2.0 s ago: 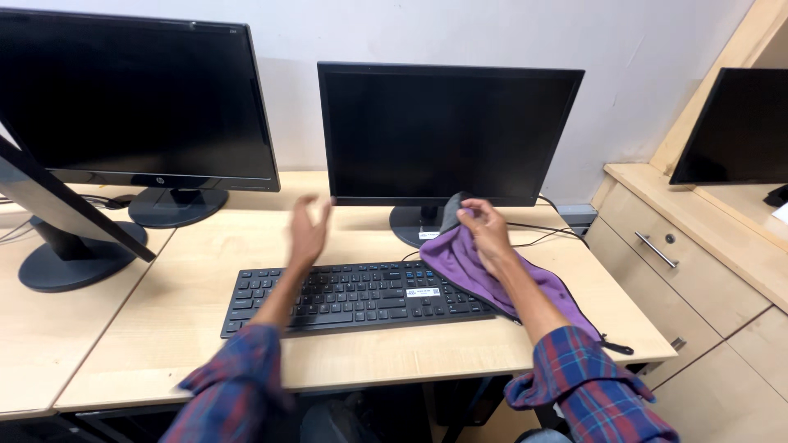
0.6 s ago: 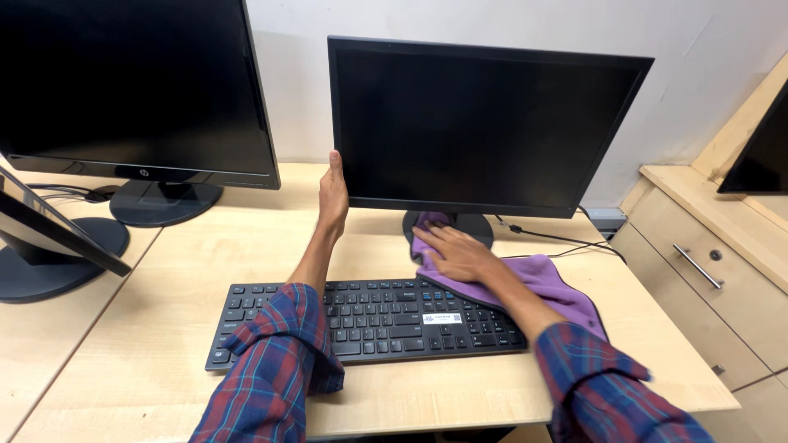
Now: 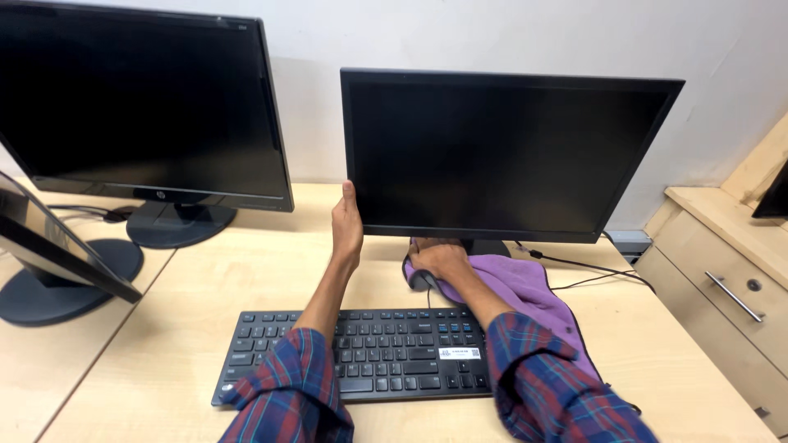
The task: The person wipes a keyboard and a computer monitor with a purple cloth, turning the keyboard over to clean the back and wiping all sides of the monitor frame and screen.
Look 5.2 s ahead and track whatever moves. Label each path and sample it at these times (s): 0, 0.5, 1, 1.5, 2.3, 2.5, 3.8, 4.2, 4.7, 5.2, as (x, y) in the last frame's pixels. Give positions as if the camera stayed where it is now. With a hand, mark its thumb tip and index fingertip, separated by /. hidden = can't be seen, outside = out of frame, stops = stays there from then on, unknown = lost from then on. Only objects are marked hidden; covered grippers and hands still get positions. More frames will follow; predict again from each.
purple and grey cloth: (511, 283) (573, 307) (564, 304) (574, 311) (545, 308) (515, 289) (374, 196) (384, 229) (418, 260) (402, 219)
left hand: (347, 183)/(360, 214) (348, 183)/(368, 211) (344, 183)/(354, 214) (344, 185)/(360, 214) (345, 187)/(356, 219) (346, 188)/(366, 214) (323, 84)/(364, 95) (336, 85)/(358, 104) (340, 86)/(374, 108) (340, 82)/(358, 96)
right hand: (413, 252)/(418, 245) (469, 278)/(462, 255) (478, 253)/(487, 244) (472, 271)/(483, 263) (444, 271)/(435, 260) (531, 236)/(518, 237) (335, 116)/(340, 64) (351, 181)/(343, 134) (414, 243)/(372, 235) (364, 151)/(360, 93)

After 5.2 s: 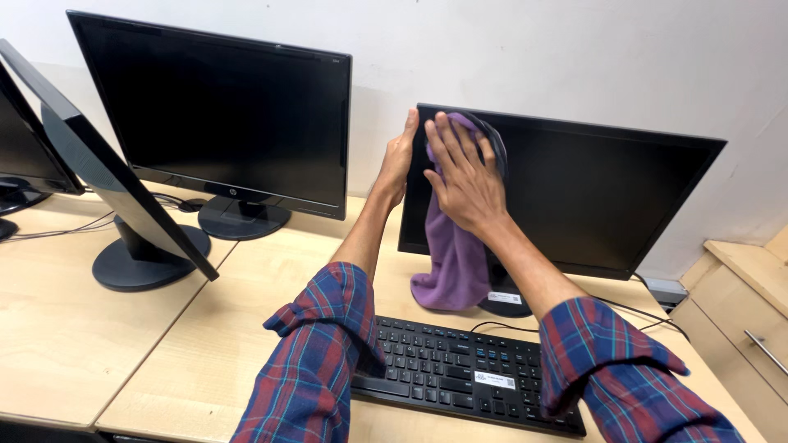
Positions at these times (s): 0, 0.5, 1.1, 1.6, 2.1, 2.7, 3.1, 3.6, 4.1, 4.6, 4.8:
purple and grey cloth: (453, 236) (451, 230) (471, 246) (478, 248) (453, 237) (474, 234) (536, 240) (534, 243) (472, 241) (471, 242) (451, 235)
black Acer monitor: (544, 194) (544, 197) (532, 208) (526, 211) (521, 208) (521, 208) (524, 208) (523, 207) (532, 206) stops
left hand: (411, 112)/(421, 123) (418, 122)/(431, 149) (412, 129)/(414, 163) (406, 136)/(407, 170) (404, 132)/(415, 158) (404, 134)/(399, 168) (406, 135)/(401, 169) (405, 135)/(397, 170) (406, 140)/(420, 147) (440, 239)/(419, 216) (439, 212)/(423, 195)
right hand: (426, 173)/(432, 124) (444, 149)/(464, 105) (477, 174)/(508, 132) (486, 184)/(516, 143) (440, 142)/(467, 101) (492, 140)/(501, 121) (571, 145)/(578, 127) (536, 135)/(570, 115) (428, 162)/(430, 120) (439, 151)/(449, 143) (446, 126)/(454, 118)

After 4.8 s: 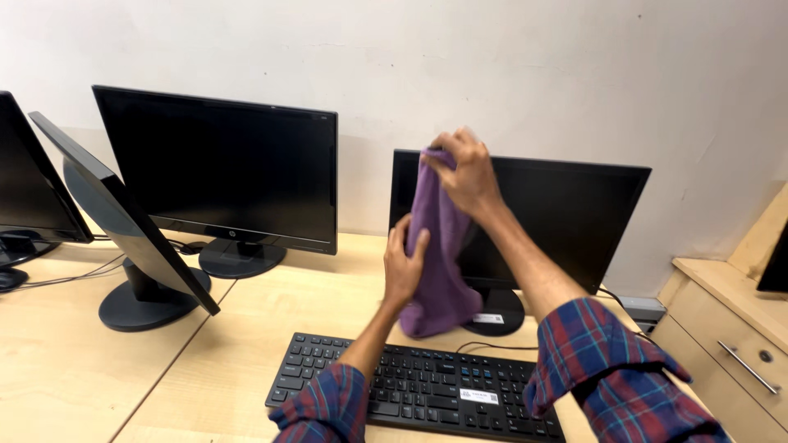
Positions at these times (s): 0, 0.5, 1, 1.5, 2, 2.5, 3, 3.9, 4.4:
purple and grey cloth: (437, 252) (444, 251) (502, 244) (487, 246) (453, 214) (459, 216) (460, 220) (441, 247) (472, 206)
black Acer monitor: (507, 224) (507, 224) (507, 224) (507, 224) (507, 224) (510, 219) (515, 222) (517, 222) (523, 227)
left hand: (425, 233)/(411, 218) (432, 223)/(443, 229) (429, 205)/(436, 212) (451, 209)/(441, 205) (431, 157)/(421, 131) (451, 173)/(437, 138) (452, 196)/(434, 165) (446, 218)/(426, 197) (478, 177)/(473, 147)
right hand: (425, 158)/(431, 151) (478, 164)/(477, 154) (507, 159)/(503, 152) (495, 173)/(497, 163) (519, 139)/(515, 139) (531, 140)/(533, 163) (542, 146)/(546, 177) (541, 150)/(551, 183) (540, 153)/(547, 182)

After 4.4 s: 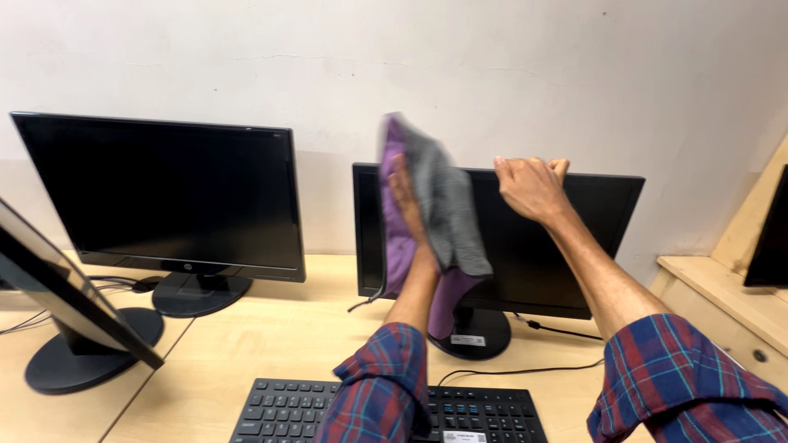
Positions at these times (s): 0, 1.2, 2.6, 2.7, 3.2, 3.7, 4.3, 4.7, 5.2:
purple and grey cloth: (433, 221) (508, 231) (555, 251) (553, 254) (539, 274) (538, 295) (539, 280) (539, 274) (522, 306)
black Acer monitor: (488, 241) (472, 236) (469, 237) (466, 236) (467, 235) (465, 235) stops
left hand: (438, 189)/(429, 158) (545, 206)/(522, 166) (598, 241)/(604, 204) (596, 251)/(604, 214) (583, 274)/(593, 243) (569, 292)/(585, 258) (576, 262)/(578, 233) (576, 258)/(586, 223) (530, 313)/(557, 281)
right hand: (499, 162)/(509, 191) (612, 172)/(607, 193) (640, 179)/(598, 177) (634, 181)/(606, 175) (629, 183)/(610, 188) (625, 181)/(607, 187) (625, 183)/(622, 182) stops

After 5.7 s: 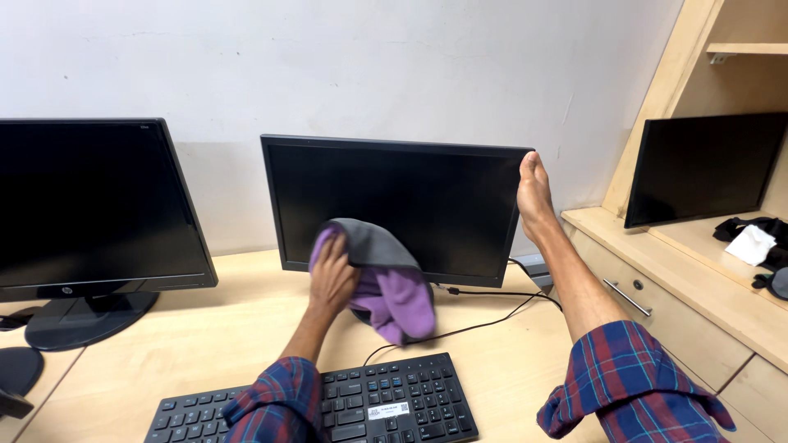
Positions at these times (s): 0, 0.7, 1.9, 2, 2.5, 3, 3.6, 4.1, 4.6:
purple and grey cloth: (379, 273) (412, 232) (224, 202) (217, 211) (266, 236) (266, 260) (290, 230) (263, 236) (212, 216)
black Acer monitor: (394, 212) (390, 227) (306, 232) (301, 232) (328, 219) (337, 224) (332, 237) (324, 217) (334, 217)
left hand: (359, 275)/(351, 271) (427, 201)/(397, 178) (268, 162)/(283, 162) (256, 163)/(272, 161) (269, 168)/(269, 159) (272, 189)/(253, 137) (244, 199)/(236, 163) (221, 170)/(202, 173) (197, 149)/(147, 123)
right hand: (531, 154)/(530, 152) (522, 169)/(510, 180) (230, 267)/(254, 203) (214, 276)/(245, 203) (279, 227)/(294, 220) (282, 186)/(291, 161) (376, 167)/(357, 164) (324, 164)/(310, 127) (306, 159)/(328, 148)

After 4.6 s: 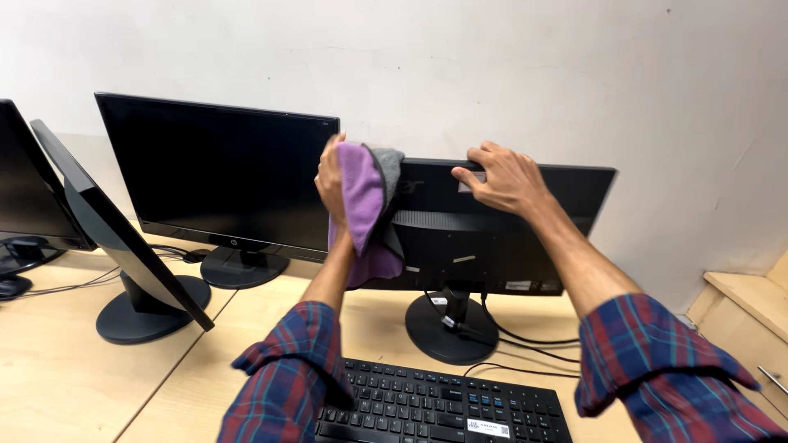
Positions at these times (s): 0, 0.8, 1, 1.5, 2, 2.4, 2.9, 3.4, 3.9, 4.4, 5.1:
purple and grey cloth: (367, 209) (375, 216) (367, 219) (372, 217) (371, 221) (362, 281) (368, 291) (363, 272) (351, 250) (382, 214) (408, 223)
left hand: (367, 153)/(339, 130) (360, 184)/(366, 139) (354, 173)/(339, 138) (370, 195)/(355, 185) (360, 199)/(348, 200) (365, 251)/(348, 257) (362, 260)/(375, 265) (361, 243)/(340, 270) (385, 208)/(374, 217) (451, 185)/(417, 169) (468, 219)/(448, 197)
right hand: (454, 172)/(471, 164) (453, 171)/(471, 172) (455, 171)/(471, 172) (455, 169)/(471, 171) (457, 167)/(472, 171) (456, 168)/(473, 173) (456, 168)/(475, 173) (457, 168)/(475, 173) (460, 169)/(478, 175) (460, 166)/(477, 168) (464, 159)/(478, 171)

